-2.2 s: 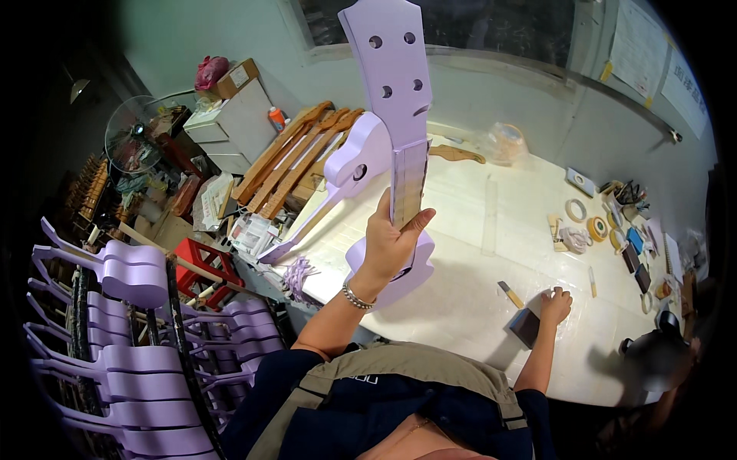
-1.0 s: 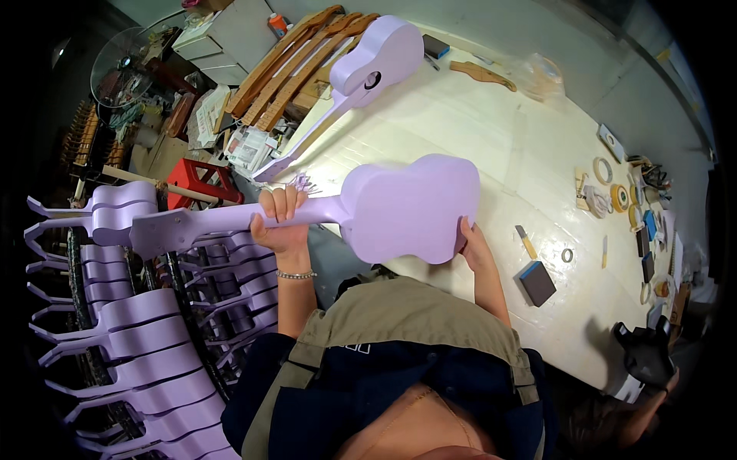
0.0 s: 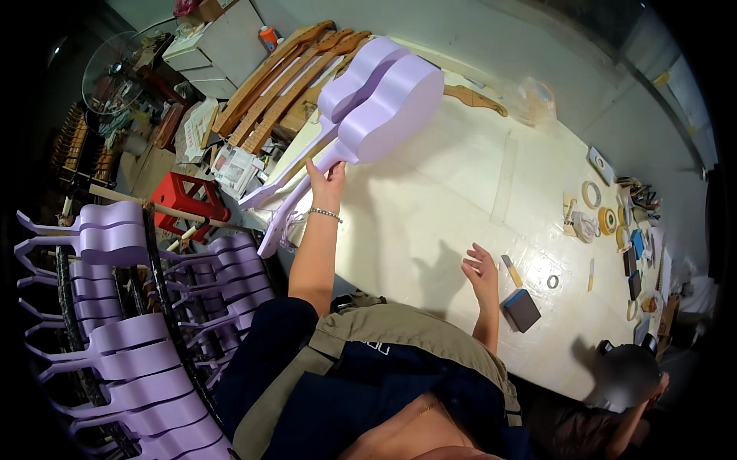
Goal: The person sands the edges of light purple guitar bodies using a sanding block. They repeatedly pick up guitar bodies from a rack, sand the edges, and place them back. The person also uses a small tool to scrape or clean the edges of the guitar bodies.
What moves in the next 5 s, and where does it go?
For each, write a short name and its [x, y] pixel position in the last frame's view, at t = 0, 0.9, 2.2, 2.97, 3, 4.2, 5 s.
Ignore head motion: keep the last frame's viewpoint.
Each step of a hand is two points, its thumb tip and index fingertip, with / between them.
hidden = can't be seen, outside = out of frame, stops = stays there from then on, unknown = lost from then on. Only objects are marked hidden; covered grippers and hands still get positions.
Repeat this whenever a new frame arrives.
light purple ukulele body: [363, 135] [363, 135] [94, 342] [379, 281] [381, 278] [376, 248] [379, 254]
left hand: [305, 157]/[326, 153] [307, 156]/[329, 163] [45, 336]/[49, 326] [249, 275]/[257, 241] [273, 278]/[279, 241] [313, 214]/[328, 198] [316, 254]/[336, 247]
right hand: [462, 266]/[474, 244] [467, 258]/[471, 245] [392, 268]/[394, 256] [488, 299]/[459, 282] [490, 301]/[460, 284] [509, 324]/[480, 290] [545, 269]/[552, 275]

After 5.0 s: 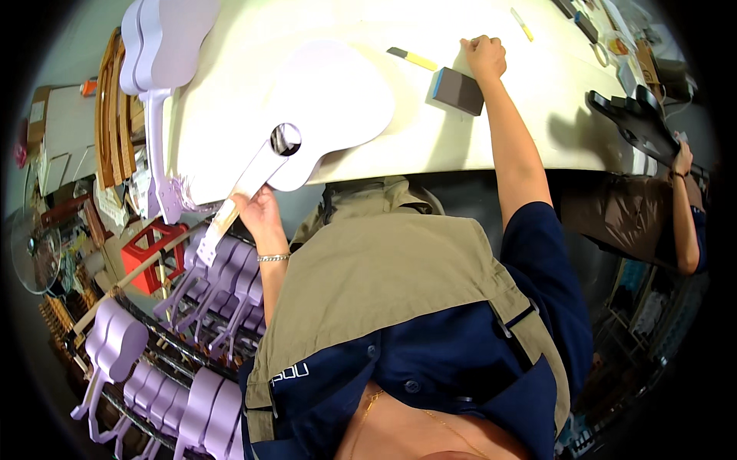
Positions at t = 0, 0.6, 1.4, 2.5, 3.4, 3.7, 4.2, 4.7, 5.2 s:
light purple ukulele body: [280, 147] [288, 147] [288, 147] [288, 147] [280, 149] [253, 153] [235, 158] [233, 157] [239, 162]
small tape roll: [474, 41] [374, 147] [341, 190] [470, 155] [496, 42] stops
left hand: [225, 197]/[238, 176] [346, 159]/[345, 145] [341, 193]/[332, 189] [371, 94]/[365, 74] [222, 199]/[236, 181] [173, 216]/[185, 186] [156, 214]/[164, 184] [146, 216]/[147, 179] [177, 251]/[132, 185]
right hand: [462, 42]/[475, 45] [393, 158]/[391, 153] [375, 184]/[376, 182] [477, 142]/[472, 140] [406, 54]/[371, 63] [435, 67]/[373, 66] [447, 80]/[376, 69] [456, 84]/[389, 76] [443, 94]/[391, 83]

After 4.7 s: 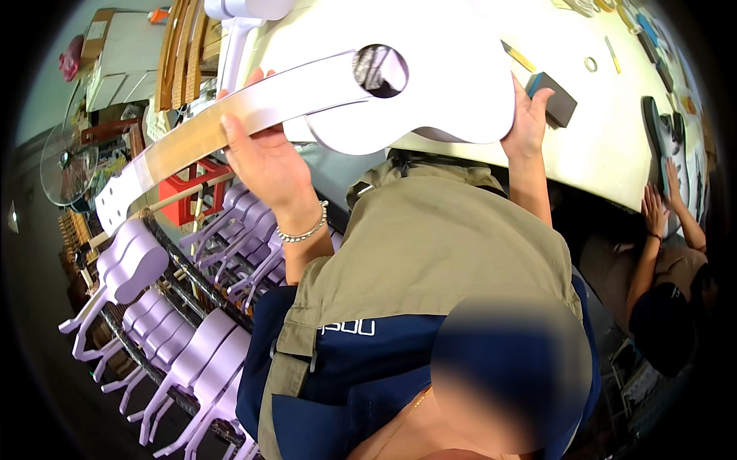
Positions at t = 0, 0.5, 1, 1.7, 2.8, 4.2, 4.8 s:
light purple ukulele body: [340, 84] [352, 90] [329, 106] [289, 143] [307, 145] [302, 96] [324, 99]
left hand: [217, 121]/[227, 88] [263, 152]/[220, 75] [233, 135]/[212, 110] [250, 169]/[258, 155] [226, 150]/[216, 140] [233, 104]/[247, 94] [237, 101]/[250, 86]
right hand: [557, 88]/[493, 63] [540, 95]/[493, 70] [515, 85]/[470, 77] [528, 114]/[441, 58] [425, 137]/[449, 64] [497, 100]/[461, 78] [515, 97]/[473, 77]

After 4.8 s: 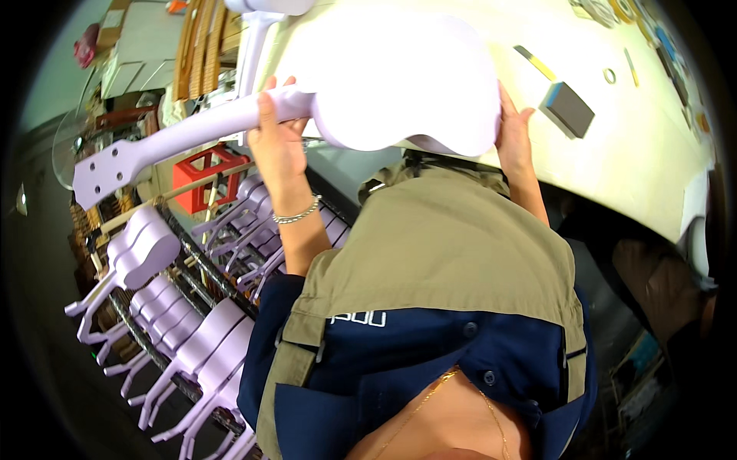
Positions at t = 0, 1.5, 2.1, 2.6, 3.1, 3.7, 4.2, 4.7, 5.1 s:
light purple ukulele body: [346, 98] [403, 78] [416, 79] [414, 67] [420, 66] [393, 74] [254, 136] [248, 141] [254, 137]
left hand: [258, 95]/[272, 81] [207, 68]/[245, 16] [227, 55]/[237, 6] [204, 61]/[221, 14] [208, 60]/[241, 13] [186, 92]/[218, 26] [197, 64]/[177, 49] [185, 74]/[165, 62] [201, 64]/[177, 53]
right hand: [534, 105]/[493, 83] [499, 134]/[504, 107] [500, 137]/[509, 108] [536, 106]/[526, 86] [537, 98]/[509, 86] [494, 132]/[476, 143] [488, 101]/[443, 119] stops

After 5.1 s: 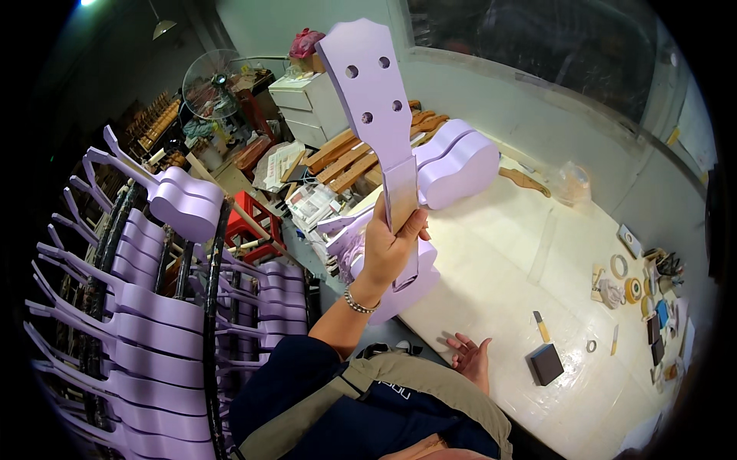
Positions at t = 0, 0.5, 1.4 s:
light purple ukulele body: [403, 264] [413, 277] [449, 223]
left hand: [422, 211]/[412, 187] [389, 237]/[397, 187] [400, 249]/[413, 253]
right hand: [493, 337]/[457, 336] [495, 324]/[452, 322] [504, 302]/[498, 297]

